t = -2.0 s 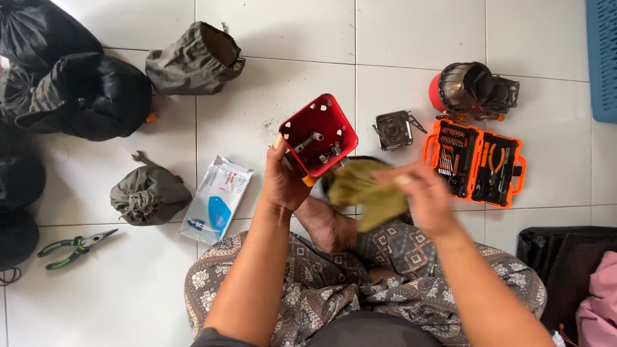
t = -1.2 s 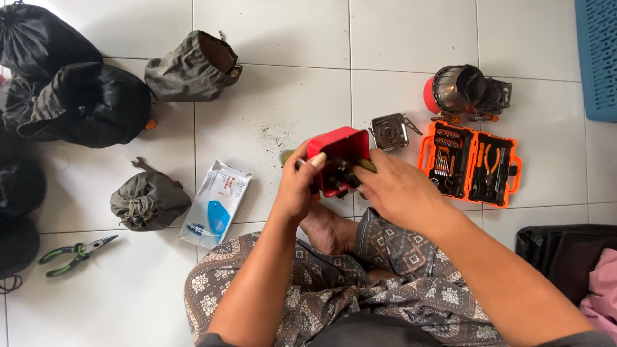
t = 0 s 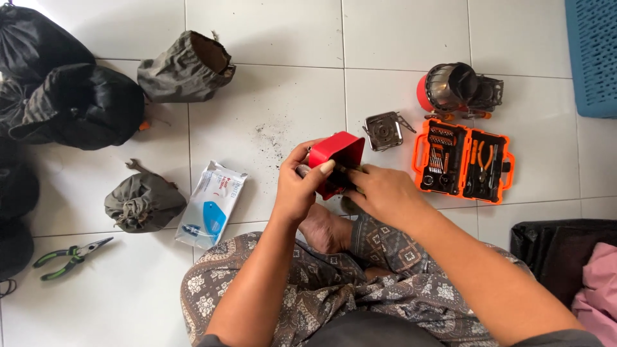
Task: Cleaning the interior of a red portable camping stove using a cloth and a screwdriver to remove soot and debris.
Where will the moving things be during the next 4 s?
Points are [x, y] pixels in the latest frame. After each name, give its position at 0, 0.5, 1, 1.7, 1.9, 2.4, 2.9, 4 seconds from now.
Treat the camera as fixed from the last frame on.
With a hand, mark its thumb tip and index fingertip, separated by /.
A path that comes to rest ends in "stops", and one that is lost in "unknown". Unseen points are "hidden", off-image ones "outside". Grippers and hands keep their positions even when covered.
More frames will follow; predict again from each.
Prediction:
red square camping stove body: [335, 162] [346, 170] [346, 177] [333, 157] [330, 158] [339, 175] [337, 176] [337, 180]
olive and gray cloth: [349, 188] [358, 188] [360, 186] [340, 192] [330, 219] [351, 214] [358, 179] [357, 182]
left hand: [330, 164]/[326, 142] [344, 173]/[337, 152] [342, 162]/[339, 163] [332, 165]/[340, 169] [325, 158]/[329, 155] [348, 163]/[334, 150] [345, 157]/[333, 164] [348, 147]/[341, 162]
right hand: [348, 196]/[350, 180] [368, 191]/[368, 187] [368, 188]/[360, 182] [350, 190]/[340, 182] [319, 209]/[313, 190] [354, 195]/[359, 193] [353, 189]/[361, 191] [358, 179]/[360, 173]

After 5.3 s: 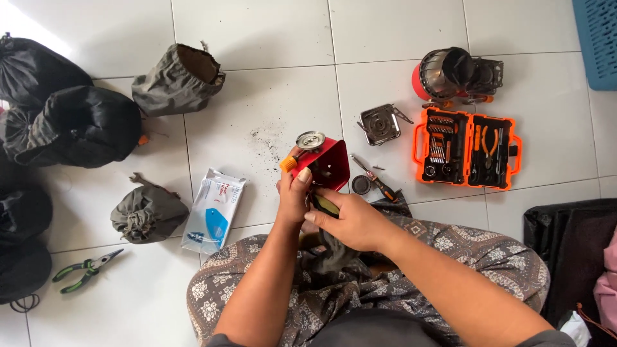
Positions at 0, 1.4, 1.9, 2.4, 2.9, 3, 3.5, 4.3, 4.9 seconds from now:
red square camping stove body: [324, 166] [326, 170] [346, 176] [349, 175] [340, 178] [339, 177] [333, 167] [338, 167] [341, 166]
olive and gray cloth: [330, 227] [345, 186] [366, 207] [407, 176] [437, 181] [437, 183] [366, 229] [335, 219] [327, 233]
left hand: [313, 172]/[306, 141] [324, 183]/[319, 149] [338, 181]/[339, 150] [330, 173]/[336, 150] [307, 177]/[328, 153] [306, 176]/[327, 152] [291, 171]/[318, 141] [336, 181]/[328, 152] [340, 179]/[329, 152]
right hand: [310, 216]/[308, 196] [349, 186]/[354, 190] [368, 196]/[371, 192] [414, 149]/[419, 146] [486, 163]/[471, 142] [475, 164]/[472, 147] [383, 240]/[378, 204] [327, 212]/[341, 214] [324, 211]/[330, 219]

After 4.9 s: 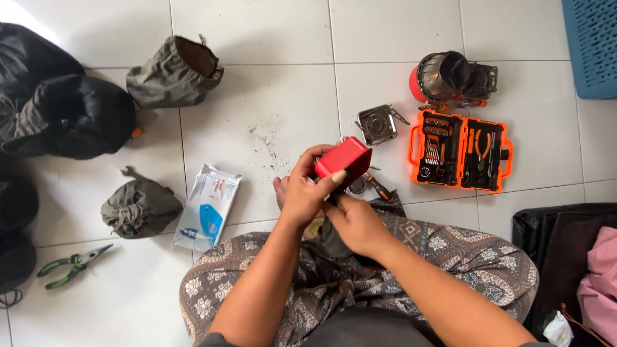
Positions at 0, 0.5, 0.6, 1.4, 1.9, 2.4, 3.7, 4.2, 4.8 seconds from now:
red square camping stove body: [343, 164] [341, 152] [334, 157] [329, 161] [327, 161] [325, 156] [327, 167] stops
olive and gray cloth: [327, 231] [335, 207] [340, 209] [332, 197] [328, 198] [328, 208] [325, 208] [332, 211] [332, 180]
left hand: [342, 177]/[331, 150] [332, 165]/[324, 137] [295, 158]/[308, 139] [302, 156]/[314, 132] [328, 164]/[317, 141] [323, 160]/[314, 135] [317, 145]/[321, 146] [295, 131]/[316, 130] [320, 148]/[322, 151]
right hand: [324, 209]/[330, 217] [325, 183]/[334, 180] [338, 188]/[341, 173] [333, 223]/[326, 190] [325, 212]/[337, 209] [331, 204]/[340, 208] [319, 219]/[331, 220] [337, 208]/[329, 191] [334, 192]/[336, 201]

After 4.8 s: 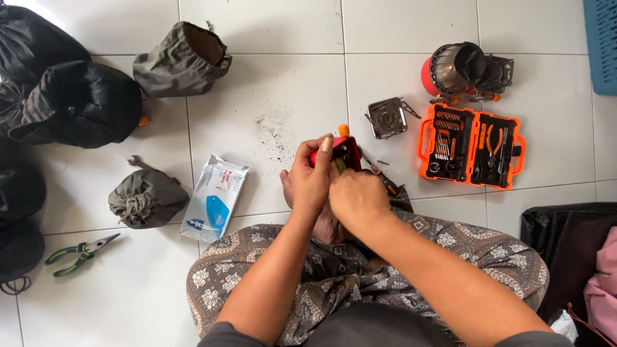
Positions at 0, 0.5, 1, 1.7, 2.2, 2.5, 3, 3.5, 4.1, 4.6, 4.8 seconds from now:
red square camping stove body: [336, 157] [336, 158] [336, 162] [334, 160] [334, 157] [330, 156] [329, 164] [323, 160] [332, 166] stops
olive and gray cloth: [339, 173] [334, 175] [335, 184] [338, 228] [328, 227] [344, 224] [343, 206] [373, 194] [350, 206] [348, 210] [339, 180]
left hand: [328, 141]/[330, 144] [321, 137]/[326, 145] [321, 144]/[325, 151] [304, 139]/[315, 149] [313, 140]/[316, 148] [322, 141]/[320, 147] [306, 134]/[312, 144] [289, 132]/[307, 136] [310, 141]/[318, 144] [304, 141]/[311, 143] [305, 142]/[311, 144]
right hand: [342, 186]/[343, 195] [333, 189]/[342, 201] [335, 196]/[348, 201] [329, 213]/[335, 200] [326, 199]/[325, 189] [331, 205]/[340, 200] [327, 204]/[329, 184] [373, 185]/[365, 147] [336, 208]/[330, 180] [337, 203]/[332, 173] [344, 196]/[342, 162]

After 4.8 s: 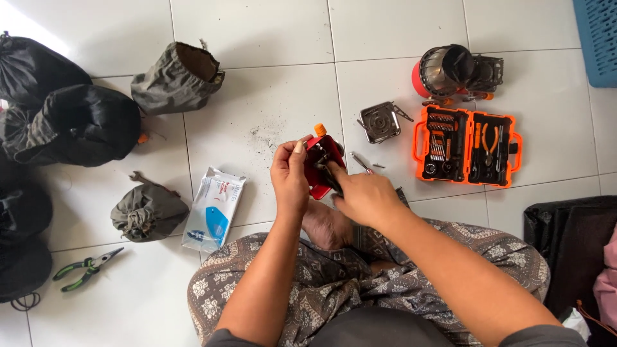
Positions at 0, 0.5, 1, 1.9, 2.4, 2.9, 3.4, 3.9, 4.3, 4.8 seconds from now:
red square camping stove body: [323, 166] [316, 168] [322, 167] [314, 175] [347, 169] [340, 174] [347, 183] [344, 184] [341, 187] [337, 187]
olive and gray cloth: [334, 183] [338, 221] [337, 196] [394, 194] [375, 207] [406, 188] [385, 167] [392, 164] [367, 192] [383, 173]
left hand: [297, 147]/[303, 150] [288, 148]/[300, 146] [301, 150]/[310, 147] [262, 135]/[310, 146] [300, 146]/[339, 139] [307, 150]/[342, 155] [335, 167]/[351, 157] [339, 168]/[349, 156] [350, 162]/[342, 154] [324, 164]/[340, 164]
right hand: [339, 198]/[336, 165] [324, 202]/[316, 205] [329, 217]/[337, 191] [388, 179]/[375, 165] [379, 167]/[373, 163] [399, 184]/[389, 157] [382, 194]/[381, 180] [394, 189]/[393, 178] [368, 190]/[365, 183] [395, 157]/[397, 149]

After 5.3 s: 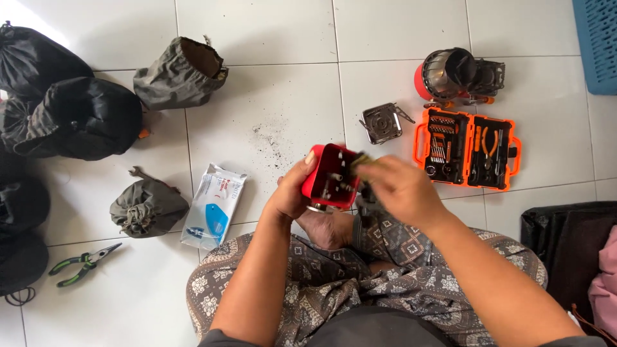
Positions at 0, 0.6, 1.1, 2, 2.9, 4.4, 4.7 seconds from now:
red square camping stove body: [332, 177] [311, 168] [321, 162] [329, 165] [334, 160] [318, 170] [319, 168]
olive and gray cloth: [366, 181] [393, 199] [337, 193] [329, 199] [333, 228] [408, 181] [386, 199]
left hand: [313, 156]/[341, 145] [263, 163]/[323, 125] [305, 171]/[321, 122] [308, 166]/[329, 132] [326, 154]/[317, 118] [297, 137]/[319, 139] [296, 137]/[315, 140]
right hand: [372, 178]/[357, 171] [393, 199]/[399, 175] [331, 202]/[335, 180] [326, 215]/[322, 191] [312, 197]/[311, 195] [439, 156]/[417, 135] [387, 179]/[379, 156]

